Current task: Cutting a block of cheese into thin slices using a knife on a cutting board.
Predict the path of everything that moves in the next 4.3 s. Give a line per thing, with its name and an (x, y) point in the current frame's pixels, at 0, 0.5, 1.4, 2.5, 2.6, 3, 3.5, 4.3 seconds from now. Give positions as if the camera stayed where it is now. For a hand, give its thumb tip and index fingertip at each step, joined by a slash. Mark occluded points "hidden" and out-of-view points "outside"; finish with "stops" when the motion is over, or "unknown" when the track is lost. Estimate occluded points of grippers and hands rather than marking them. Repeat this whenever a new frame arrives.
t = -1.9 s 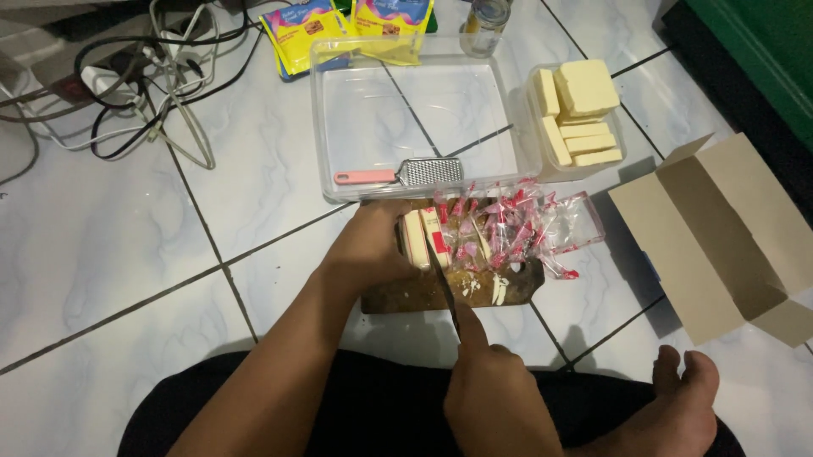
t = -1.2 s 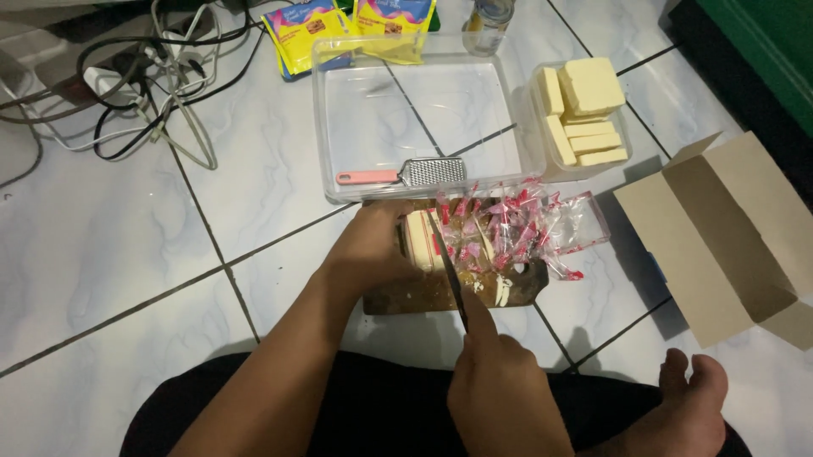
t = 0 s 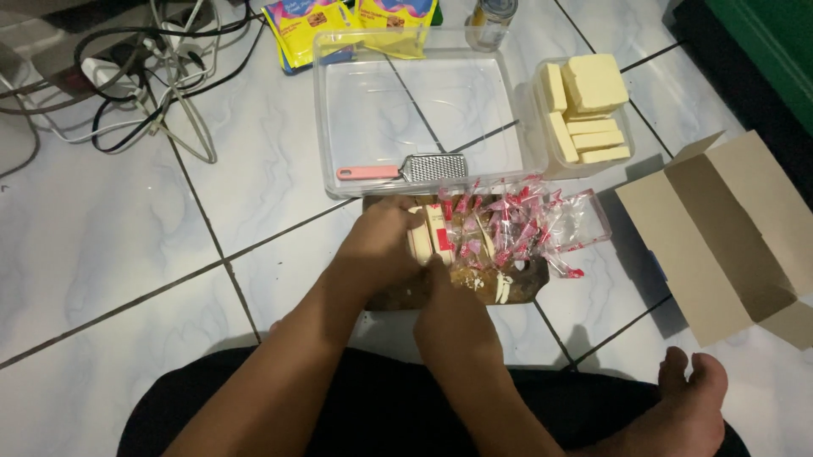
black-handled kitchen knife: (434, 258) (437, 266) (450, 321) (503, 349) (495, 318) (441, 260) (439, 271) (436, 270)
left hand: (439, 265)/(426, 228) (447, 263)/(435, 230) (449, 267)/(434, 235) (443, 268)/(442, 231) (446, 271)/(437, 210) (432, 263)/(412, 189) (441, 258)/(419, 206) (423, 266)/(419, 230)
right hand: (442, 313)/(433, 261) (446, 328)/(444, 276) (459, 373)/(454, 325) (543, 366)/(522, 293) (536, 402)/(520, 338) (451, 323)/(454, 271) (442, 329)/(448, 277) (440, 330)/(440, 288)

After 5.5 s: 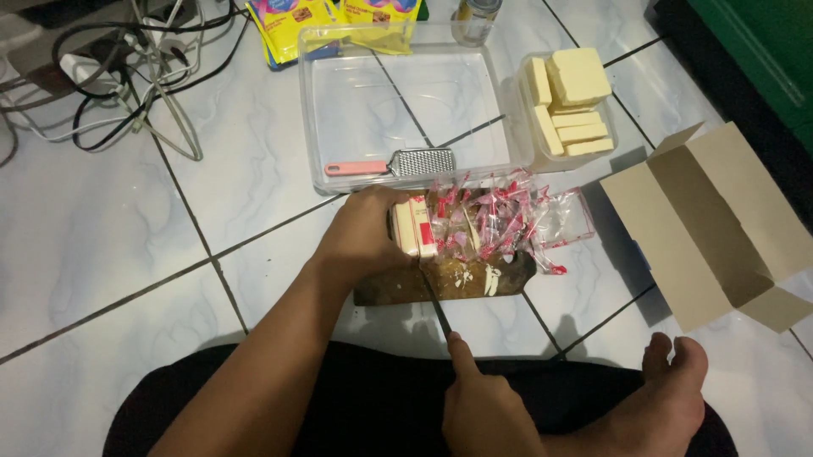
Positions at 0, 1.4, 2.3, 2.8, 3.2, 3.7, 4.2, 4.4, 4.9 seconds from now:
black-handled kitchen knife: (443, 324) (471, 294) (492, 280) (517, 320) (507, 251) (506, 241) (504, 241) (511, 218) (511, 218)
left hand: (418, 255)/(407, 241) (428, 258)/(417, 210) (412, 274)/(417, 210) (403, 259)/(413, 247) (441, 265)/(415, 235) (447, 256)/(418, 247) (443, 254)/(420, 246) (442, 249)/(418, 241) (429, 245)/(418, 241)
right hand: (467, 362)/(460, 313) (516, 337)/(505, 284) (518, 340)/(524, 283) (572, 383)/(568, 349) (527, 321)/(521, 275) (526, 299)/(535, 275) (501, 278)/(525, 263) (472, 258)/(478, 252) (451, 261)/(450, 245)

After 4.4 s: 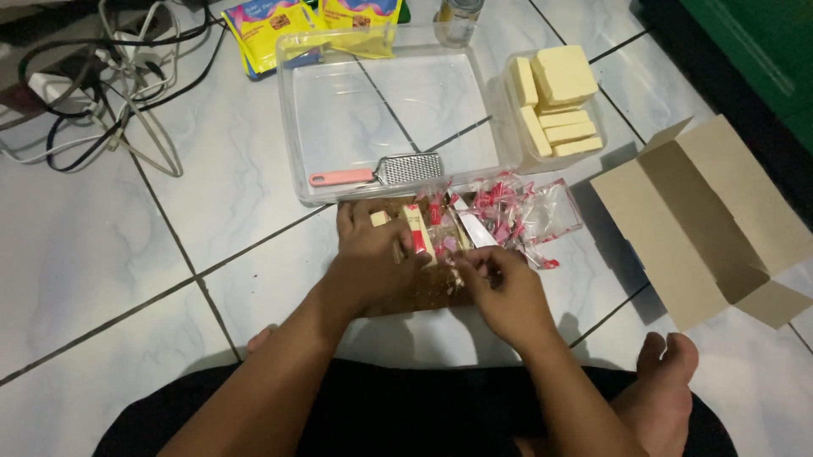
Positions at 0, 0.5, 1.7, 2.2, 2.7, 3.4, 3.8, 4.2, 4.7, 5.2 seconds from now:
thick square cheese slice: (417, 234) (417, 230) (431, 233) (437, 233) (443, 221) (583, 130) (585, 120) stops
left hand: (428, 259)/(404, 251) (415, 254)/(405, 250) (410, 252)/(399, 250) (422, 262)/(395, 239) (432, 255)/(385, 204) (423, 270)/(391, 211) (424, 265)/(413, 217) (420, 268)/(409, 220) (425, 270)/(409, 217) (429, 260)/(417, 216)
right hand: (459, 266)/(465, 259) (438, 270)/(437, 253) (433, 259)/(440, 246) (441, 252)/(456, 250) (456, 230)/(463, 235) (603, 137)/(603, 140) (604, 121)/(610, 124) (603, 125)/(610, 137) (574, 135)/(638, 104) (568, 139)/(634, 89)

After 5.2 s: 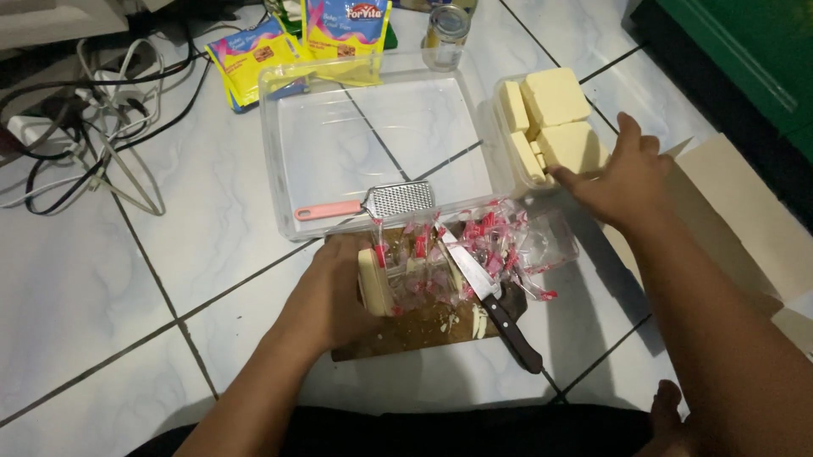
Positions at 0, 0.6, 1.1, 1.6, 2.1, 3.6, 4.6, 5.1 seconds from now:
cheese block end piece: (373, 281) (363, 286) (383, 280) (398, 274) (398, 277) (393, 284) (386, 286) (391, 280)
left hand: (410, 308)/(398, 258) (377, 288)/(353, 306) (390, 278)/(372, 298) (392, 277)/(377, 267) (386, 281)/(376, 264) (378, 266)/(368, 288) (374, 273)/(363, 291) (381, 277)/(364, 294)
right hand: (557, 170)/(624, 116) (484, 356)/(492, 314) (408, 313)/(405, 291) (390, 304)/(399, 285) (394, 304)/(405, 285) (390, 313)/(400, 292) (398, 297)/(401, 283) (384, 309)/(401, 292)

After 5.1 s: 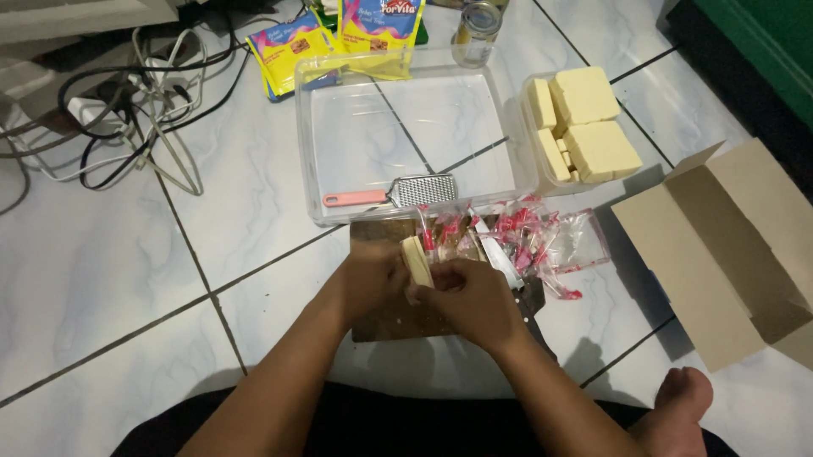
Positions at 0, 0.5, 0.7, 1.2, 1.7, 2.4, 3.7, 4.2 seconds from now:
cheese block end piece: (417, 265) (408, 277) (401, 277) (407, 276) (412, 274) stops
left hand: (406, 263)/(390, 278) (381, 268)/(373, 283) (382, 278)/(374, 271) (400, 283)/(387, 274) (393, 272)/(381, 276) (393, 279)/(377, 285) (394, 285)/(386, 290) (394, 281)/(386, 281)
right hand: (410, 291)/(426, 278) (430, 290)/(432, 272) (423, 295)/(422, 278) (422, 296)/(418, 281) (428, 295)/(430, 278) (415, 295)/(422, 275) (413, 276)/(419, 272) (409, 278)/(418, 275)

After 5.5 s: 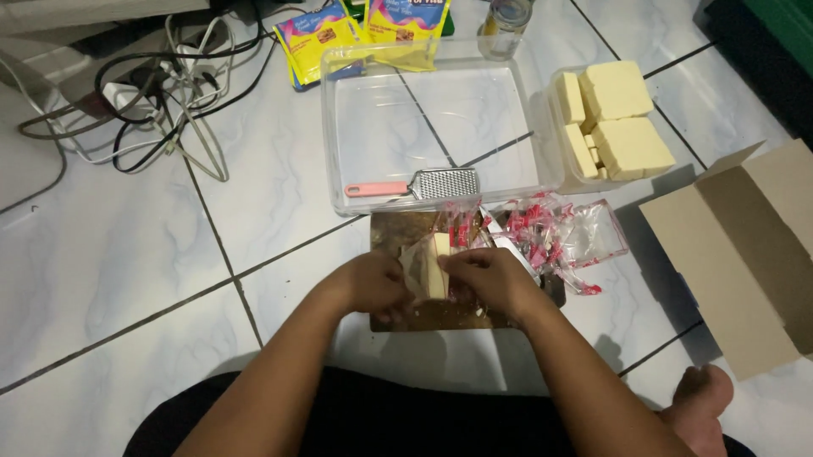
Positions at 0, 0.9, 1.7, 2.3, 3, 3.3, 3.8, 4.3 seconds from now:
cheese block end piece: (436, 265) (445, 267) (456, 268) (476, 248) (537, 227) (545, 232) (564, 246) (569, 253)
clear and red plastic wrapper: (522, 240) (517, 244) (519, 245) (505, 232) (458, 248) (452, 245) (464, 247) (457, 244)
left hand: (412, 299)/(411, 304) (404, 303)/(395, 318) (408, 299)/(391, 322) (396, 286)/(380, 292) (364, 269)/(352, 289) (356, 271)/(349, 287) (404, 266)/(367, 245) (399, 250)/(380, 259)
right hand: (439, 271)/(443, 271) (455, 264)/(455, 263) (453, 269)/(470, 271) (488, 248)/(494, 255) (558, 233)/(561, 234) (563, 236)/(568, 247) (576, 246)/(592, 260) (581, 250)/(597, 265)

